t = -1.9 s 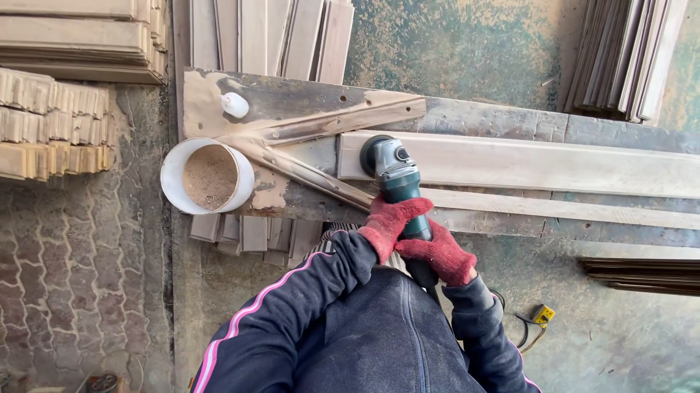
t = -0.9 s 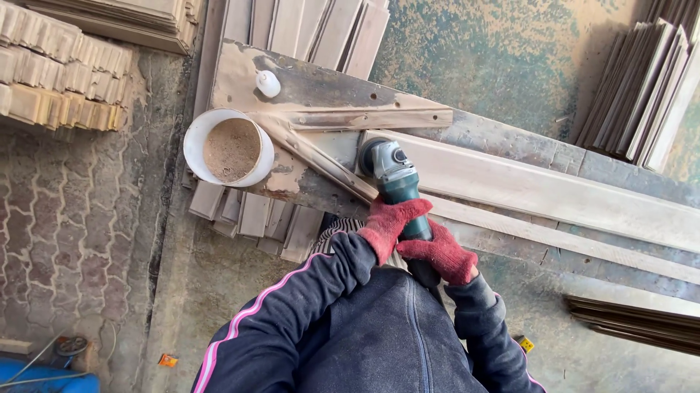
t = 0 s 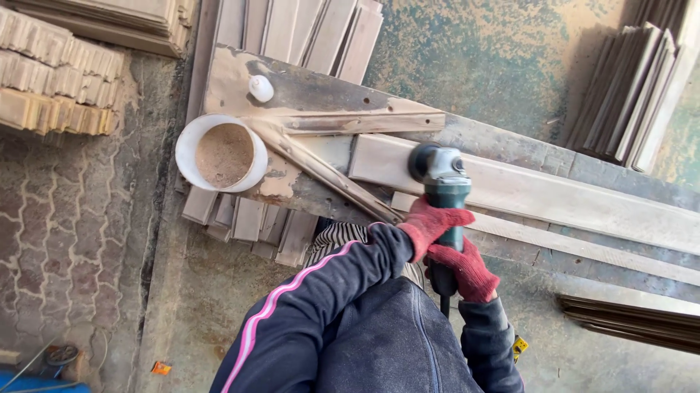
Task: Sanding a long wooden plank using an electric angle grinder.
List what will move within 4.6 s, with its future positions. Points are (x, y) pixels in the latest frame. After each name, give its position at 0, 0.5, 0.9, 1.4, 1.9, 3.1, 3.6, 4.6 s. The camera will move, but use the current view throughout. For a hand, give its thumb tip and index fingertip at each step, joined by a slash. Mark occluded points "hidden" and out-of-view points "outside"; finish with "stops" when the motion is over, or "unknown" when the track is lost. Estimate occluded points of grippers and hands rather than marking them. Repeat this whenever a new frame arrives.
teal and silver angle grinder: (446, 202) (463, 219) (397, 198) (394, 198) (399, 196) (385, 199) (397, 199) (387, 210)
left hand: (467, 219)/(452, 205) (489, 242)/(470, 221) (424, 210)/(408, 200) (418, 210)/(400, 201) (426, 206)/(409, 197) (414, 210)/(395, 198) (425, 211)/(406, 199) (408, 224)/(390, 212)
right hand: (415, 253)/(427, 246) (425, 265)/(436, 262) (391, 252)/(402, 241) (387, 249)/(398, 238) (393, 249)/(404, 237) (377, 250)/(389, 238) (387, 254)/(398, 241) (376, 263)/(387, 244)

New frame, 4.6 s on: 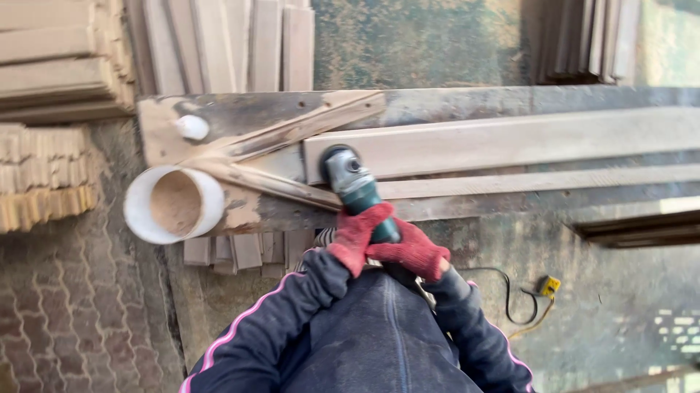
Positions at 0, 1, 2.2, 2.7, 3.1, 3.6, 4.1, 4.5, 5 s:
teal and silver angle grinder: (362, 200) (567, 168) (478, 189) (450, 184) (536, 196) (435, 204) (531, 190) (468, 187) (464, 176)
left hand: (387, 207)/(370, 200) (597, 178)/(559, 167) (506, 194)/(481, 185) (475, 186)/(451, 181) (555, 208)/(529, 194) (471, 204)/(442, 200) (554, 201)/(527, 187) (497, 191)/(469, 183) (484, 175)/(457, 173)
right hand: (361, 256)/(371, 234) (553, 216)/(555, 211) (478, 242)/(482, 228) (458, 236)/(462, 222) (516, 246)/(522, 242) (444, 260)/(445, 239) (519, 240)/(524, 233) (473, 240)/(476, 225) (482, 224)/(480, 209)

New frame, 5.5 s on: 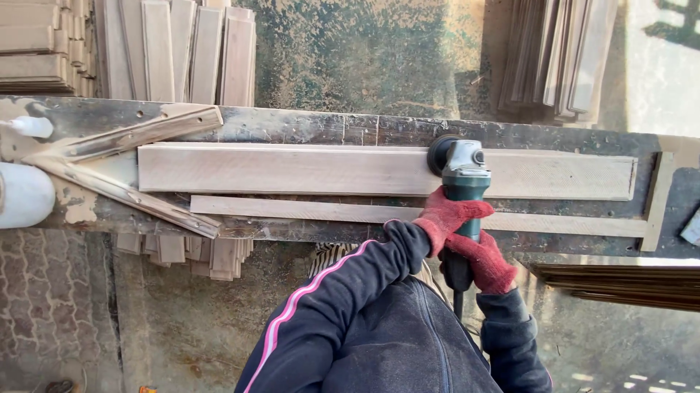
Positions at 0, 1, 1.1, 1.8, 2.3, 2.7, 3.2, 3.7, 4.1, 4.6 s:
teal and silver angle grinder: (465, 193) (451, 207) (431, 209) (351, 203) (451, 217) (312, 222) (353, 229) (345, 211) (494, 197) (385, 205)
left hand: (485, 205)/(465, 191) (470, 219)/(457, 204) (453, 220)/(441, 206) (380, 206)/(369, 198) (472, 235)/(459, 214) (337, 223)/(330, 216) (375, 235)/(366, 223) (375, 214)/(364, 206) (515, 214)/(493, 195) (413, 216)/(398, 209)
right hand: (436, 241)/(445, 238) (415, 253)/(427, 251) (399, 255)/(412, 249) (339, 252)/(352, 241) (421, 262)/(426, 259) (312, 276)/(325, 259) (343, 284)/(356, 265) (341, 260)/(354, 240) (463, 238)/(470, 237) (381, 259)/(389, 243)

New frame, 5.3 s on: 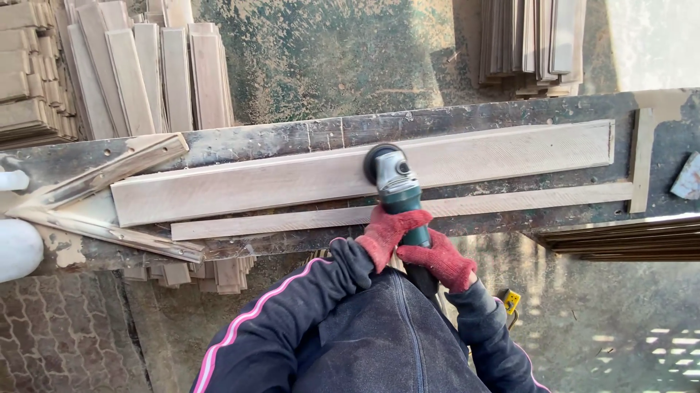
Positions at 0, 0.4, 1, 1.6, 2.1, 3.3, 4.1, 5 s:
teal and silver angle grinder: (402, 202) (445, 206) (434, 209) (428, 195) (407, 204) (368, 214) (329, 214) (456, 205)
left hand: (427, 215)/(411, 205) (469, 221)/(452, 203) (458, 229)/(442, 212) (448, 210)/(434, 195) (402, 217)/(399, 228) (271, 167)/(268, 154) (252, 163)/(244, 140) (273, 166)/(273, 151)
right hand: (395, 256)/(404, 243) (421, 252)/(430, 250) (413, 257)/(421, 249) (395, 231)/(406, 210) (384, 218)/(413, 193) (335, 235)/(375, 218) (302, 238)/(337, 216) (420, 225)/(456, 208)

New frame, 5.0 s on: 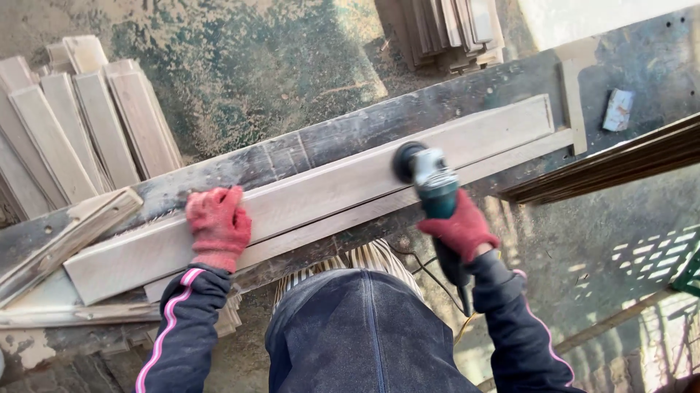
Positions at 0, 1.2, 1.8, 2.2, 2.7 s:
teal and silver angle grinder: (437, 199) (525, 161) (576, 158) (603, 140) (535, 159)
long wide wooden plank: (326, 188) (350, 182) stops
left hand: (245, 204)/(242, 189) (319, 170)/(307, 176) (314, 172)/(303, 178) stops
right hand: (410, 226)/(438, 201) (504, 181)/(523, 162) (545, 170)/(567, 156) (567, 149)/(595, 144) (515, 180)/(536, 165)

